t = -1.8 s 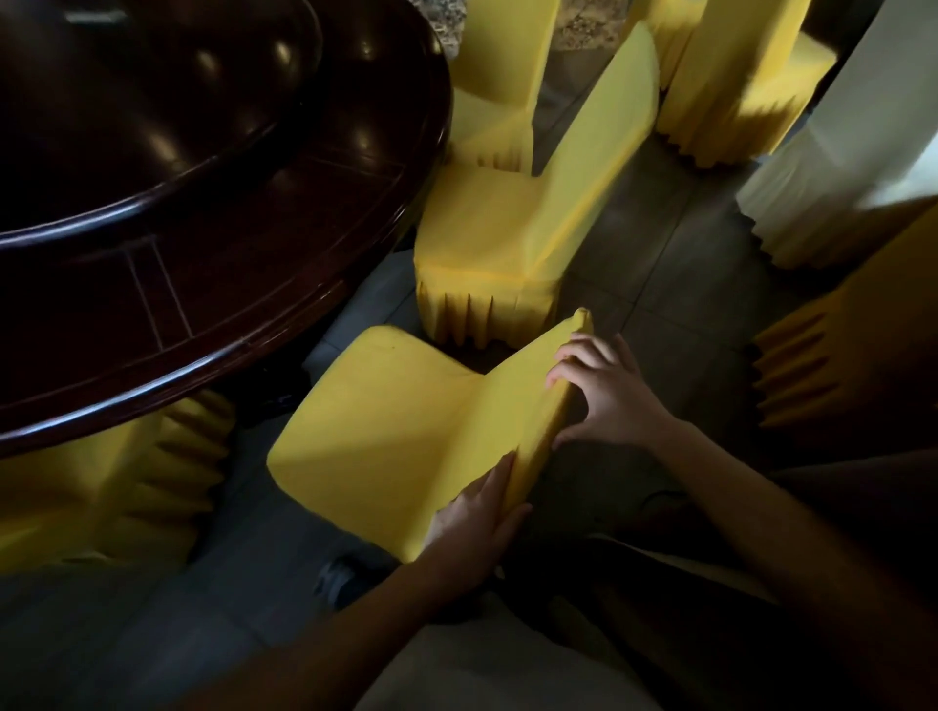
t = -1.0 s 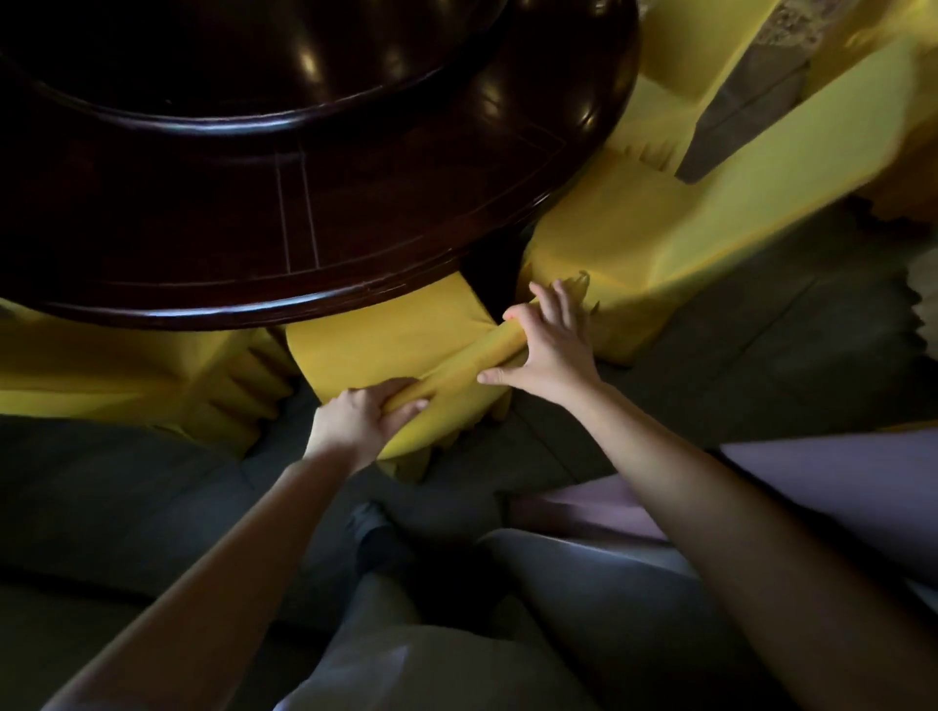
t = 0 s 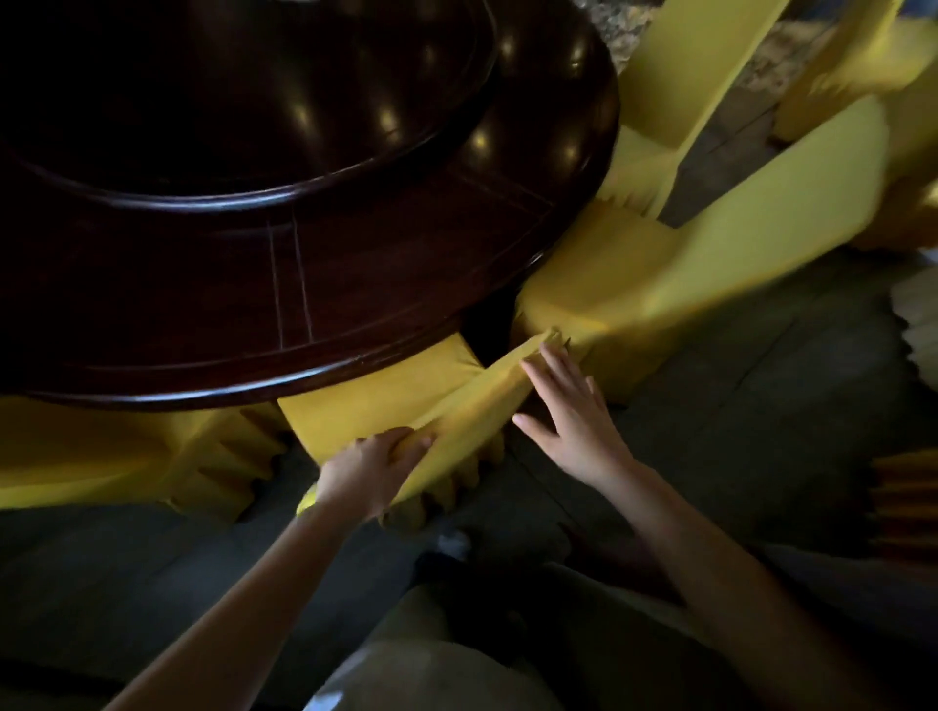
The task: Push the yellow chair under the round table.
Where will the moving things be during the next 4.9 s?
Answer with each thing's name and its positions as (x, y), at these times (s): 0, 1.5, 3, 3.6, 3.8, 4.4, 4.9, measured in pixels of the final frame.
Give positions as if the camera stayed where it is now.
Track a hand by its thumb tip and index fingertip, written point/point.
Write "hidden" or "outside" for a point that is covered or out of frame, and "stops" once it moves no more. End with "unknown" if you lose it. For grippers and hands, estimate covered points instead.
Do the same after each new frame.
yellow covered chair: (418, 418) (484, 384) stops
yellow covered chair: (674, 271) (674, 271) (674, 271) (671, 260) (666, 258) (630, 258) (596, 262)
left hand: (432, 434)/(415, 426) outside (904, 147)/(872, 116) (870, 185)/(824, 194) (869, 187)/(818, 198) (796, 188)/(756, 194) (720, 178)/(685, 187)
right hand: (516, 411)/(525, 357) outside outside/(925, 94) (875, 145)/(838, 120) (857, 157)/(821, 135) (802, 150)/(772, 135) (728, 144)/(712, 129)

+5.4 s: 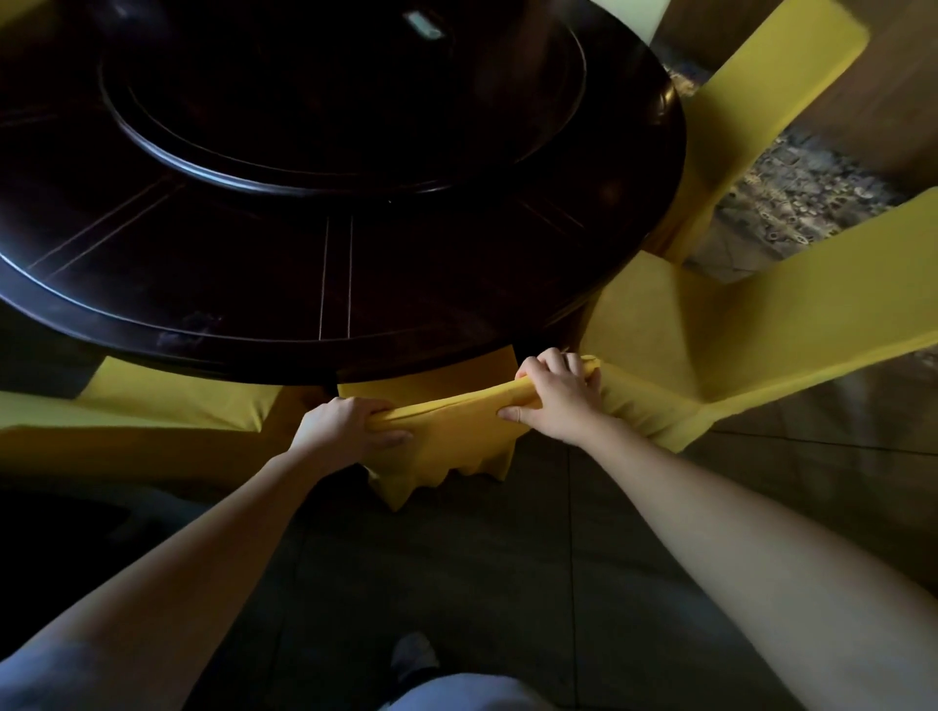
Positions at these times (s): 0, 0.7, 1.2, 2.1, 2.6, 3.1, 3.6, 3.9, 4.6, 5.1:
yellow covered chair: (447, 425) (447, 431) (642, 336) stops
yellow covered chair: (718, 337) (718, 337) (718, 337) (718, 337) (718, 337) (718, 337) (718, 337) (718, 337) (751, 306) (741, 287)
left hand: (410, 429)/(393, 401) (410, 437)/(387, 399) (636, 440)/(610, 375) outside outside outside outside/(934, 174) outside outside/(935, 260) outside/(876, 246)
right hand: (500, 409)/(519, 378) (508, 422)/(530, 367) (666, 450)/(681, 388) outside outside outside outside outside/(929, 200) outside/(914, 236) (916, 234)/(876, 218)

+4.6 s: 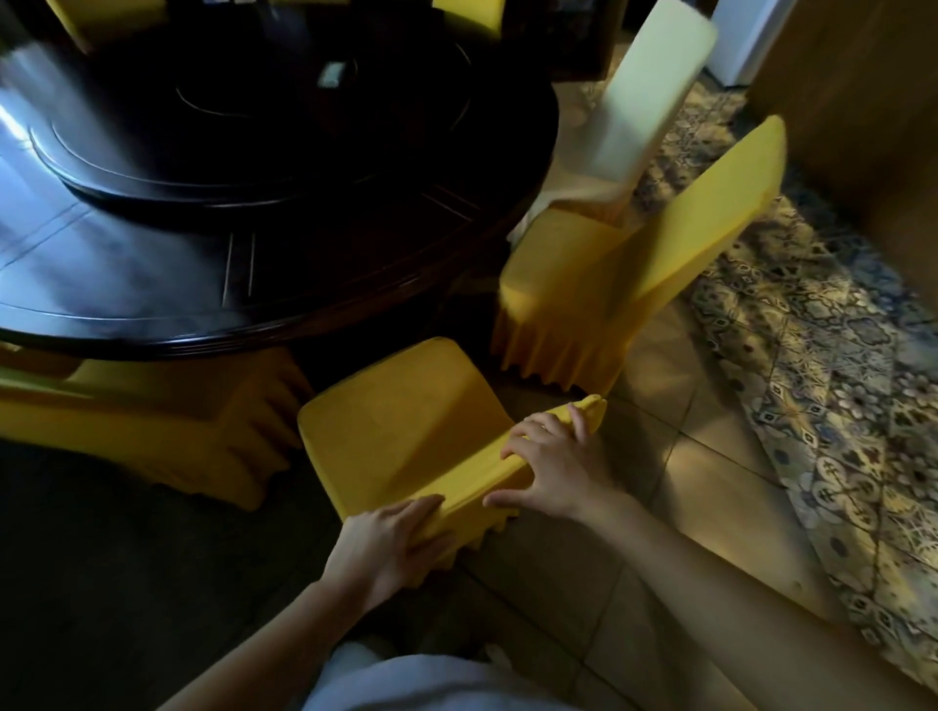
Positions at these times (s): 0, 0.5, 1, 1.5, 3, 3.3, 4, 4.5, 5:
yellow covered chair: (440, 454) (434, 427) (440, 386) (438, 385) (432, 399) (432, 397) (502, 338) stops
left hand: (448, 537)/(445, 485) (424, 458)/(406, 431) (441, 392)/(425, 382) (454, 396)/(435, 393) (429, 415)/(424, 391) (428, 400)/(427, 393) (545, 334)/(556, 294) (724, 272)/(719, 233) (826, 241)/(817, 202)
right hand: (484, 493)/(498, 449) (467, 442)/(477, 404) (486, 379)/(487, 351) (497, 368)/(514, 347) (474, 392)/(489, 362) (473, 392)/(490, 361) (548, 346)/(578, 314) (719, 283)/(741, 253) (826, 264)/(851, 231)

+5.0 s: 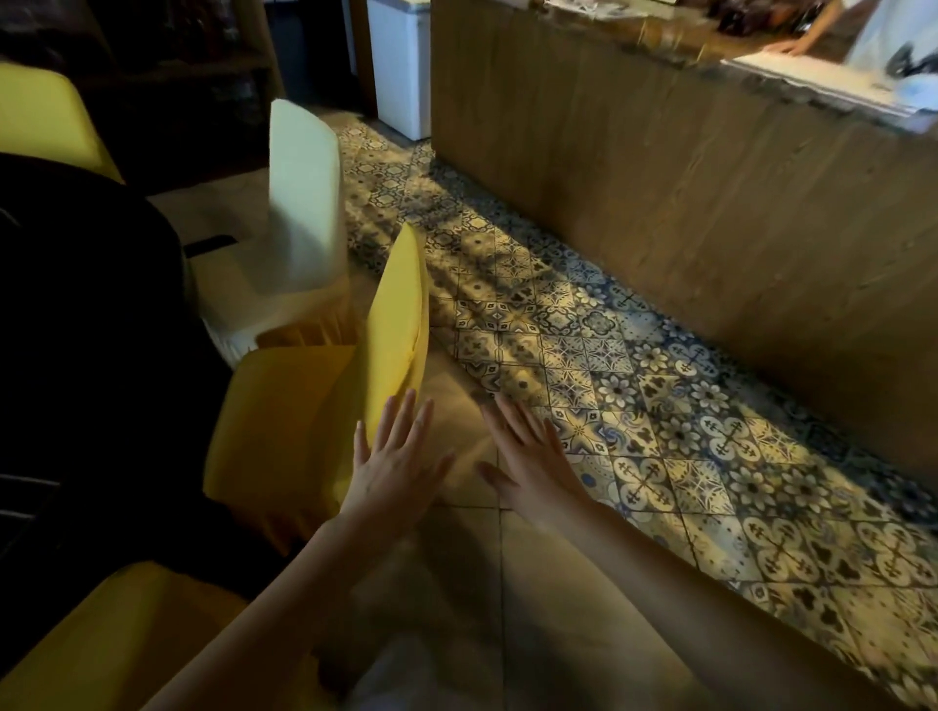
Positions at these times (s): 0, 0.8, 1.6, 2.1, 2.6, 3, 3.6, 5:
yellow covered chair: (330, 410) (330, 410) (352, 383) (350, 379) (324, 386) (288, 391) (270, 392) (260, 285)
left hand: (454, 449)/(432, 390) (448, 263)/(423, 232) (430, 297)/(399, 301) (432, 283)/(395, 307) (386, 294)/(355, 310) (331, 313)/(307, 325) (301, 313)/(283, 329) (332, 218)/(305, 210)
right hand: (474, 460)/(485, 401) (459, 276)/(457, 244) (426, 263)/(401, 259) (415, 266)/(398, 261) (378, 264)/(361, 260) (328, 275)/(312, 268) (301, 277)/(285, 267) (332, 208)/(314, 190)

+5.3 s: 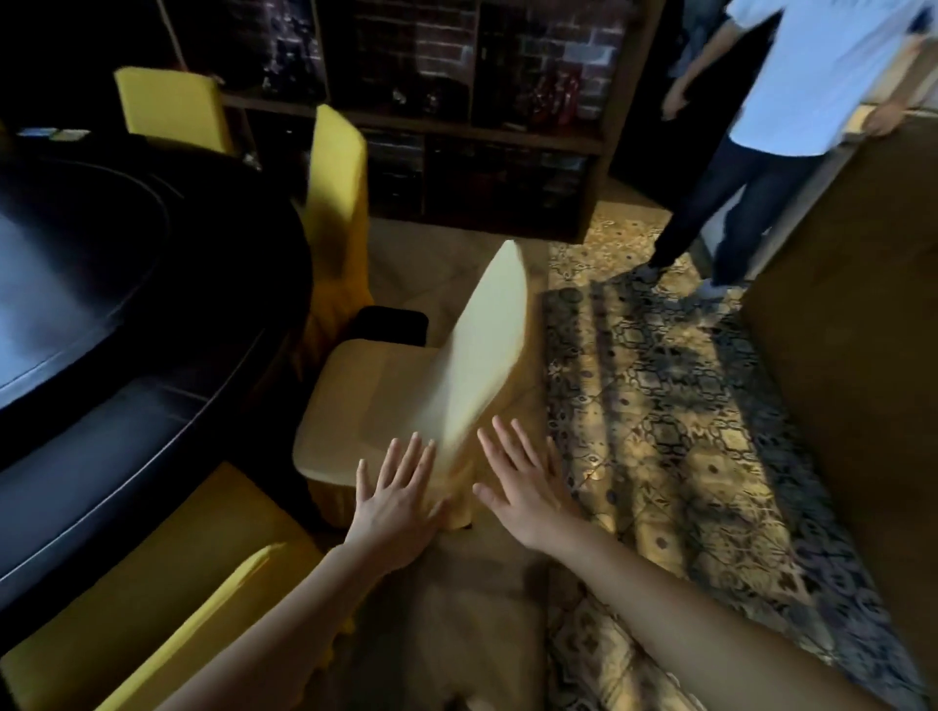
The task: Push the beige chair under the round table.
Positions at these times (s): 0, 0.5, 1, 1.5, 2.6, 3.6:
beige covered chair: (425, 396) (425, 396) (425, 396) (425, 396) (429, 380) (359, 368)
left hand: (454, 491)/(433, 435) (548, 391)/(526, 344) (566, 288)/(546, 262) (511, 255)/(481, 236) (524, 292)/(499, 314) (405, 281)/(388, 304)
right hand: (474, 480)/(481, 425) (571, 405)/(581, 363) (587, 305)/(589, 278) (526, 270)/(515, 247) (511, 284)/(495, 282) (407, 274)/(392, 269)

